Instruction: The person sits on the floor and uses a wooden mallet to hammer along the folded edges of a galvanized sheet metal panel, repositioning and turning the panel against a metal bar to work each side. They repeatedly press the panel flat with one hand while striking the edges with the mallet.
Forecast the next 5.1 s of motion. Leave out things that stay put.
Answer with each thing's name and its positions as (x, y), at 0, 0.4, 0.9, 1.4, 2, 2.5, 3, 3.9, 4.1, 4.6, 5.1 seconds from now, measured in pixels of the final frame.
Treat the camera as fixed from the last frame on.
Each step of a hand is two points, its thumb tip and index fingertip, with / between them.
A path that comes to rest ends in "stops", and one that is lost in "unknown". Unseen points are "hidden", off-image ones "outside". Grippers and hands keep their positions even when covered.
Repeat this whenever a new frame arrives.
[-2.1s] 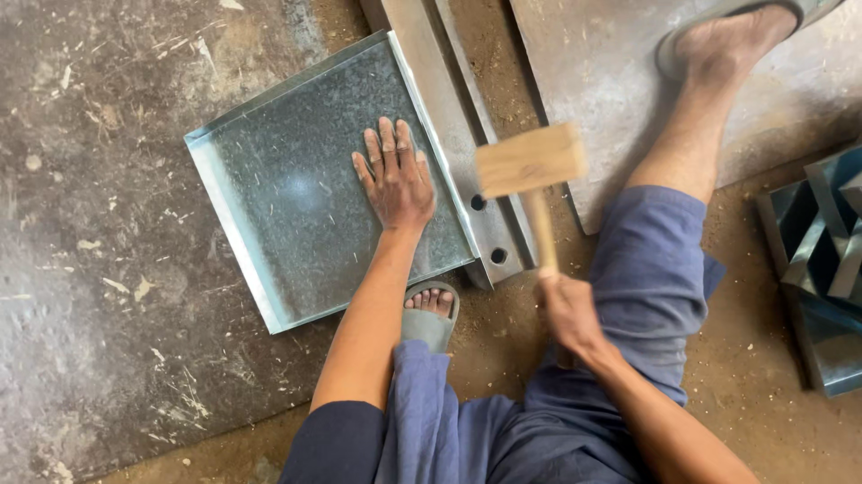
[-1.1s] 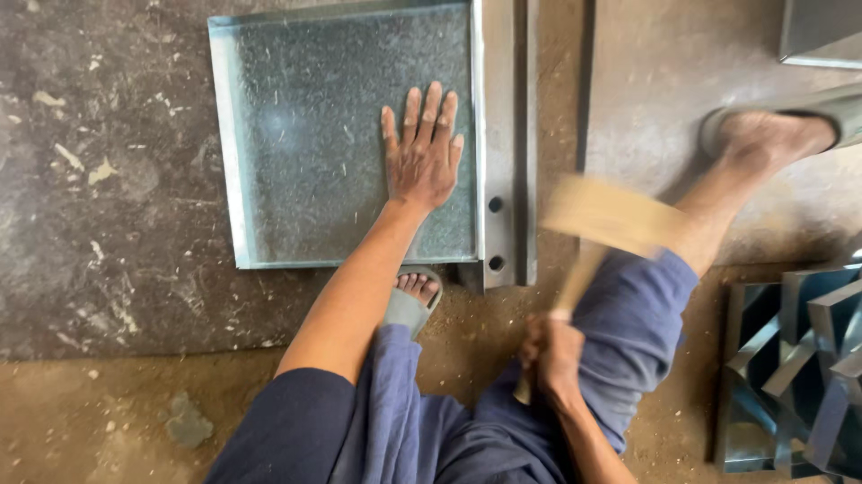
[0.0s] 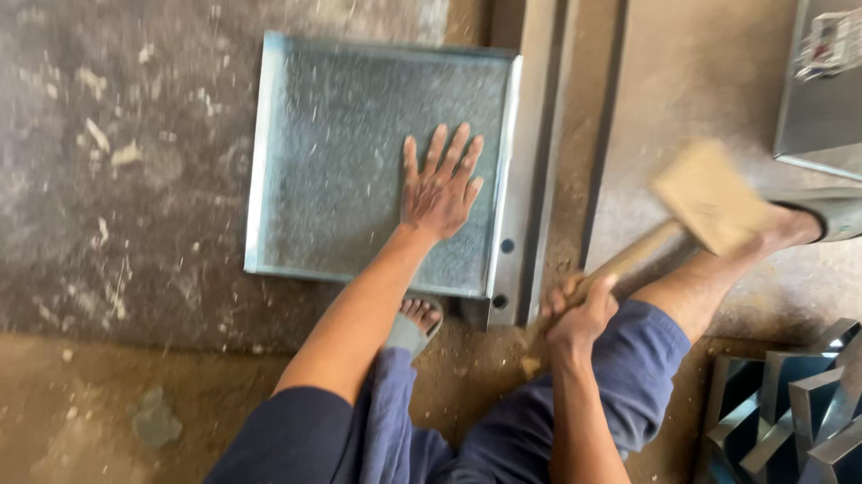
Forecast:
galvanized sheet metal tray panel: (384, 164) (380, 166) (380, 166) (378, 167) (378, 170) (453, 156) (446, 155) (407, 169) (403, 164) (372, 173) (361, 162)
wooden mallet: (698, 210) (592, 159) (687, 143) (636, 99) (627, 217) (622, 227) (622, 227) (622, 227) (622, 227) (620, 229) (543, 284)
left hand: (477, 182)/(476, 138) (474, 180)/(476, 137) (473, 179)/(474, 136) (472, 180)/(474, 137) (505, 194)/(499, 141) (421, 279)/(466, 272) (406, 273)/(416, 287) (491, 301)/(496, 282) (492, 294)/(491, 271) (470, 288)/(471, 291) (471, 290)/(473, 291)
right hand: (582, 276)/(559, 291) (572, 241)/(552, 258) (593, 209)/(571, 224) (586, 173)/(565, 195) (568, 283)/(580, 298) (601, 326)/(591, 319) (535, 228)/(537, 258) (506, 210)/(508, 236) (501, 204)/(503, 230) (575, 287)/(593, 283) (522, 394)/(512, 405)

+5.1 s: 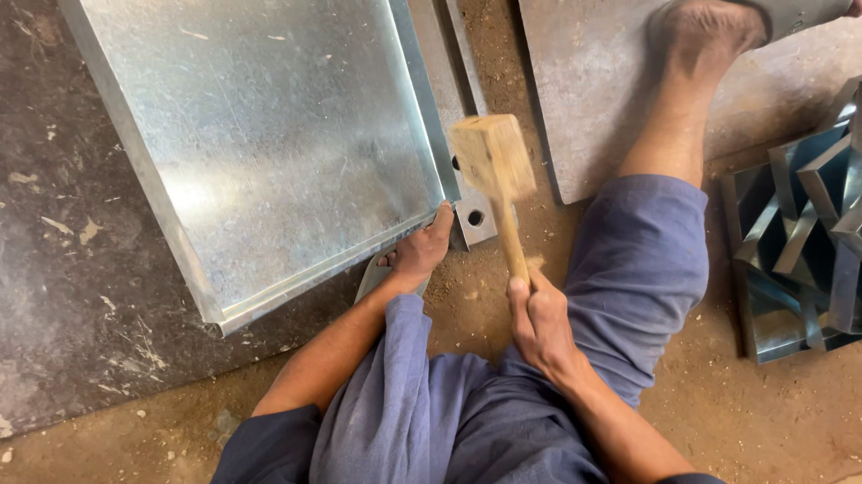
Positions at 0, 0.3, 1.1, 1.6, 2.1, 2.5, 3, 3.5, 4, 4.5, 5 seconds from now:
galvanized sheet metal tray panel: (276, 137) (289, 122) (272, 125) (264, 113) (290, 88) (281, 66) (279, 52) (275, 55) (286, 54) (277, 62) (267, 60)
wooden mallet: (496, 175) (501, 155) (542, 158) (504, 157) (471, 56) (470, 56) (459, 0) outside outside outside outside
left hand: (440, 212)/(444, 213) (445, 200)/(445, 203) (438, 205)/(442, 199) (442, 202)/(444, 193) (353, 176)/(368, 160) outside outside outside outside outside outside
right hand: (517, 286)/(514, 299) (517, 273)/(516, 287) (526, 270)/(518, 299) (512, 256)/(521, 282) (438, 159)/(445, 174) (436, 156)/(447, 173) (469, 112)/(490, 140) (471, 107)/(492, 134) (463, 11)/(469, 52) (506, 122)/(507, 144) (484, 85)/(484, 116)

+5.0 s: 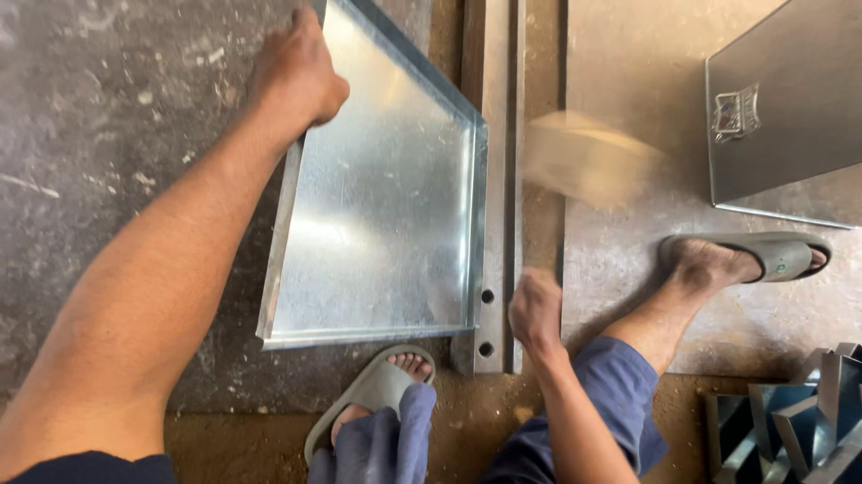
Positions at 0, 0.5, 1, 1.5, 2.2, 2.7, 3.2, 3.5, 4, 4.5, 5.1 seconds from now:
galvanized sheet metal tray panel: (384, 188) (370, 193) (369, 195) (367, 191) (369, 194) (366, 197) (364, 218) (360, 223) (360, 223) (363, 219) (367, 213)
wooden mallet: (585, 172) (599, 111) (520, 204) (527, 213) (531, 230) (520, 202) (613, 308) (571, 332) (555, 351) (607, 302) (588, 212)
left hand: (330, 76)/(299, 12) (305, 92)/(273, 11) (292, 93)/(282, 47) (282, 206)/(262, 174) (299, 201)/(261, 157) (292, 210)/(257, 164) (289, 224)/(265, 188) (287, 226)/(267, 192) (287, 227)/(268, 191) (287, 232)/(264, 197) (288, 229)/(263, 196)
right hand: (535, 262)/(526, 283) (543, 224)/(527, 248) (476, 285)/(494, 310) (475, 299)/(498, 330) (486, 305)/(499, 329) (527, 316)/(524, 334) (539, 387)/(531, 409) (527, 410)/(520, 427) (518, 438)/(512, 460) (550, 400)/(531, 413) (544, 315)/(533, 338)

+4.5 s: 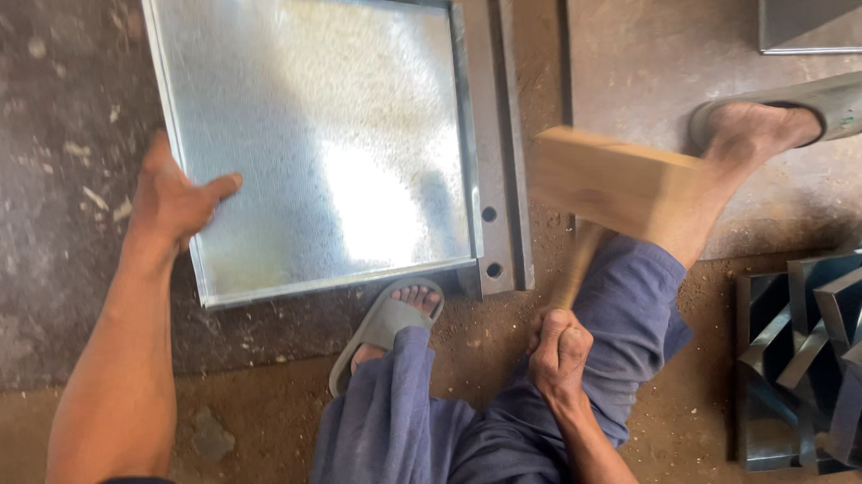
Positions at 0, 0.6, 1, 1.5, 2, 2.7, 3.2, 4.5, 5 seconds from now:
galvanized sheet metal tray panel: (321, 148) (324, 139) (324, 144) (325, 146) (328, 151) (323, 153) (322, 148) (350, 149) (339, 157)
wooden mallet: (613, 195) (585, 88) (574, 38) outside outside (515, 49) (518, 147) (525, 140) (524, 236)
left hand: (235, 180)/(198, 144) (237, 176)/(198, 142) (237, 180)/(202, 143) (238, 181)/(202, 147) (237, 176)/(200, 138) (239, 185)/(209, 148) (241, 189)/(211, 149) (390, 178)/(379, 153) (475, 169)/(478, 160)
right hand: (555, 308)/(537, 323) (541, 222)/(532, 248) (526, 171)/(522, 202) (530, 131)/(521, 171) (523, 122)/(522, 161) (523, 169)/(520, 203) (528, 260)/(524, 289) (476, 248)/(487, 258) (518, 330)/(519, 352)

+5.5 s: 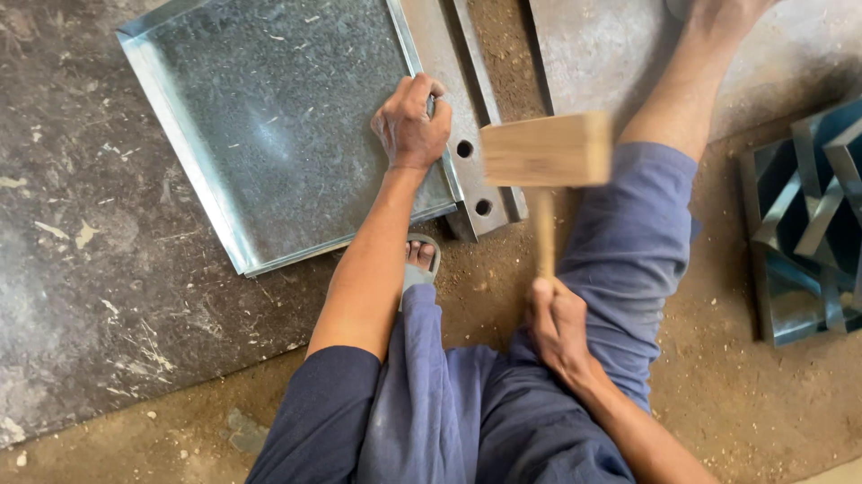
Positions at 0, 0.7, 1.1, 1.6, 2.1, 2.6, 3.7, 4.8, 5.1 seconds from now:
wooden mallet: (544, 163) (577, 166) (672, 183) (566, 59) outside outside outside (469, 36) (650, 43)
left hand: (437, 102)/(438, 96) (439, 100)/(438, 96) (438, 101)/(437, 95) (435, 75)/(394, 25) (431, 73)/(394, 26) (433, 71)/(395, 25) (430, 73)/(392, 26) (440, 97)/(392, 54) (413, 95)/(382, 52)
right hand: (541, 285)/(536, 298) (552, 291)/(539, 309) (557, 289)/(544, 306) (562, 166)/(552, 204) (488, 38)/(495, 79) (496, 40)/(490, 83) outside/(493, 37) (496, 151)/(514, 187) (539, 196)/(534, 217)

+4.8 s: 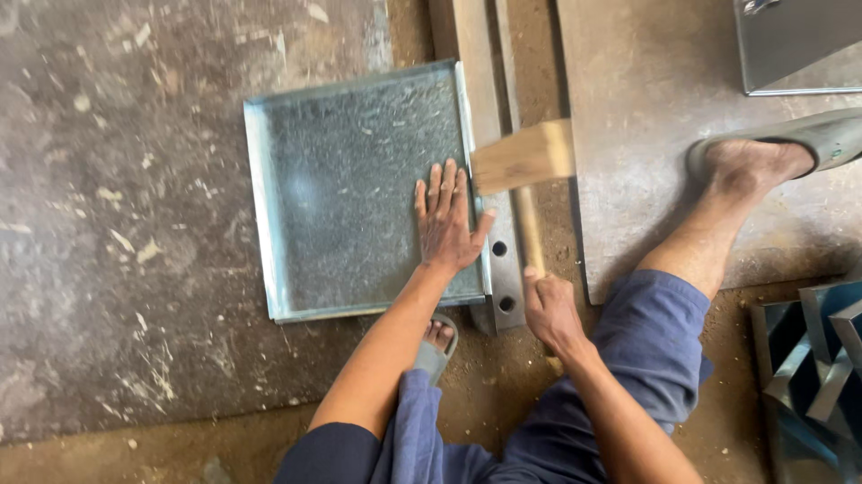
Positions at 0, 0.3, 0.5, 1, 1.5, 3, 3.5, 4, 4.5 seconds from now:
galvanized sheet metal tray panel: (366, 192) (367, 192) (364, 192) (361, 192) (366, 192) (368, 193) (368, 197) (367, 197) (388, 193)
wooden mallet: (524, 169) (678, 210) (658, 222) (544, 268) (547, 277) (580, 141) (638, 104) (550, 105) (606, 182)
left hand: (489, 210)/(457, 169) (466, 202)/(448, 165) (465, 203)/(450, 164) (461, 206)/(447, 166) (463, 204)/(449, 163) (457, 201)/(446, 161) (456, 202)/(446, 161) (458, 200)/(447, 160) (493, 214)/(474, 153)
right hand: (530, 265)/(541, 300) (565, 315)/(557, 333) (588, 331)/(564, 348) (547, 362)/(544, 394) (558, 369)/(552, 400) (579, 230)/(564, 254) (590, 196)/(566, 216) (559, 179)/(545, 209) (601, 291)/(606, 284)

